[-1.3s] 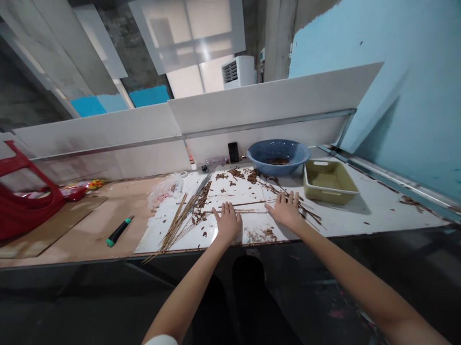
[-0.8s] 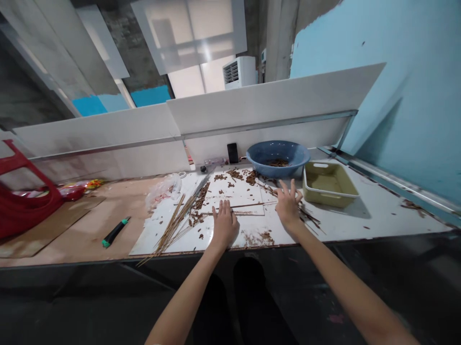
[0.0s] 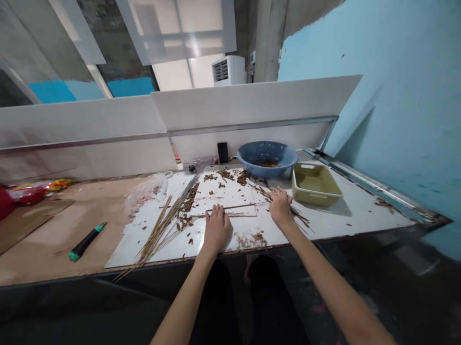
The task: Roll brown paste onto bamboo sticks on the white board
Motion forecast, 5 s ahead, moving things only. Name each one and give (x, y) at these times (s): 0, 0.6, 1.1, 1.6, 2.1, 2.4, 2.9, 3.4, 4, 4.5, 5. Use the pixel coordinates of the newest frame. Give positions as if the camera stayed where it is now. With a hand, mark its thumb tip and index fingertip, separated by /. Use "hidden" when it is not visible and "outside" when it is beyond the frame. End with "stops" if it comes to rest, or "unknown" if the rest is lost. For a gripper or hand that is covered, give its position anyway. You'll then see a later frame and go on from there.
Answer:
right hand: (273, 202)/(265, 195) (230, 212)/(231, 201) (228, 213)/(230, 201) (229, 216)/(231, 204) (230, 220)/(231, 207) (230, 216)/(231, 205) (232, 215)/(233, 206) (230, 218)/(234, 205) (232, 215)/(234, 203) (232, 214)/(234, 202) (230, 217)/(231, 205)

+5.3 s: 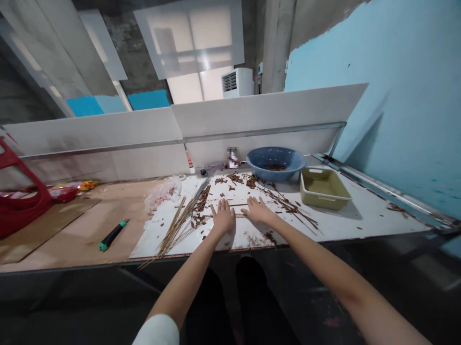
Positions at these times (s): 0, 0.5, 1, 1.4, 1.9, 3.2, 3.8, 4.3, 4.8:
left hand: (233, 211)/(228, 203) (233, 216)/(228, 207) (233, 216)/(227, 207) (233, 215)/(227, 207) (231, 214)/(226, 205) (241, 219)/(241, 206) (238, 215)/(238, 206) (237, 217)/(236, 207) (236, 218)/(234, 209)

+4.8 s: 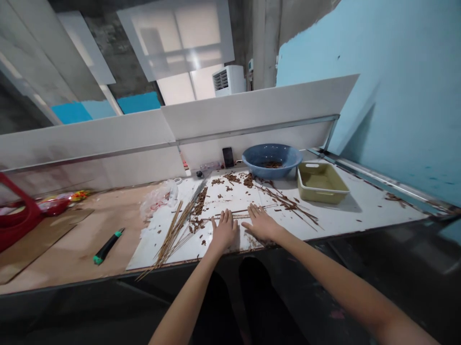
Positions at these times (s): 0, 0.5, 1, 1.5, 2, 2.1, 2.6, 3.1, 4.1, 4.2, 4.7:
left hand: (234, 217)/(231, 208) (232, 215)/(229, 206) (230, 212)/(226, 204) (228, 213)/(225, 204) (227, 217)/(224, 207) (227, 219)/(224, 210) (226, 219)/(223, 210) (224, 216)/(220, 206) (201, 207)/(190, 202) (200, 208)/(192, 204) (210, 211)/(211, 199)
right hand: (239, 218)/(246, 204) (244, 218)/(242, 206) (243, 212)/(245, 201) (246, 210)/(249, 199) (247, 215)/(249, 205) (248, 219)/(247, 210) (249, 220)/(249, 207) (252, 216)/(248, 209) (249, 216)/(249, 204) (251, 223)/(249, 210) (247, 221)/(245, 211)

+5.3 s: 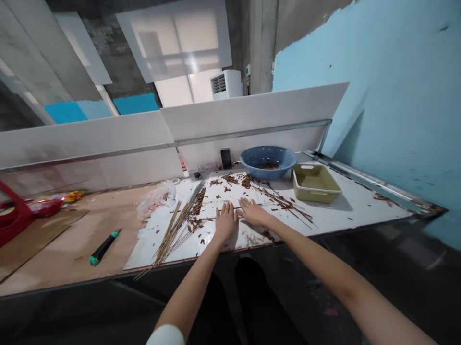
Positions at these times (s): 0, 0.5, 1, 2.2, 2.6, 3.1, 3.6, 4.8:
left hand: (235, 214)/(233, 204) (234, 214)/(230, 205) (233, 217)/(230, 208) (231, 213)/(226, 204) (229, 214)/(224, 206) (229, 217)/(223, 209) (243, 218)/(241, 204) (236, 217)/(234, 207)
right hand: (239, 217)/(235, 206) (238, 215)/(239, 204) (240, 219)/(242, 206) (244, 211)/(247, 201) (247, 212)/(251, 201) (250, 216)/(254, 204) (242, 216)/(243, 205) (243, 219)/(246, 207)

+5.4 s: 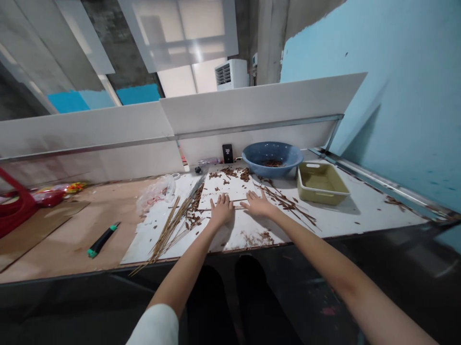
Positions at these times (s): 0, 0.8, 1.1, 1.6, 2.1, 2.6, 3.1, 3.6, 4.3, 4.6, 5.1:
left hand: (231, 204)/(229, 196) (229, 212)/(226, 202) (228, 209)/(225, 200) (238, 207)/(238, 198) (233, 204)/(232, 196) (232, 206)/(230, 198) (230, 208)/(228, 198) (230, 211)/(226, 201) (227, 205)/(224, 197) (224, 216)/(224, 205) (220, 238)/(219, 224)
right hand: (241, 204)/(245, 194) (245, 214)/(248, 201) (245, 213)/(252, 199) (240, 209)/(239, 196) (237, 205)/(240, 194) (240, 206)/(244, 195) (242, 208)/(246, 197) (244, 213)/(249, 200) (246, 205)/(252, 194) (250, 216)/(255, 202) (269, 204)/(266, 205)

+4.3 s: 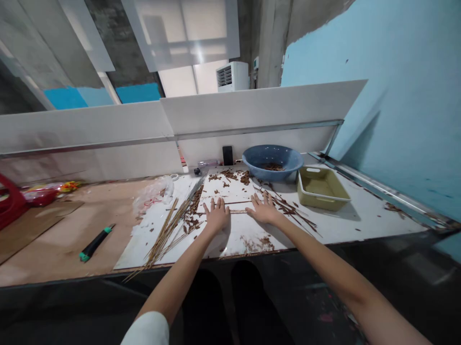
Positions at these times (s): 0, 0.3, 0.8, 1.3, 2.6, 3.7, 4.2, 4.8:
dark brown coated bamboo stick: (241, 202) (241, 202) (241, 211) (240, 236) (269, 221) (284, 205) stops
left hand: (228, 209)/(224, 200) (224, 220)/(224, 209) (220, 244)/(219, 229) (232, 258)/(231, 249) (206, 293)/(206, 277) (174, 322)/(175, 313) (179, 323)/(181, 313) (182, 322)/(185, 311)
right hand: (246, 210)/(253, 198) (250, 221)/(255, 206) (270, 209)/(267, 209) (275, 246)/(273, 248) (305, 246)/(300, 245) (310, 216)/(309, 216) (302, 221)/(303, 221) (314, 224)/(314, 225)

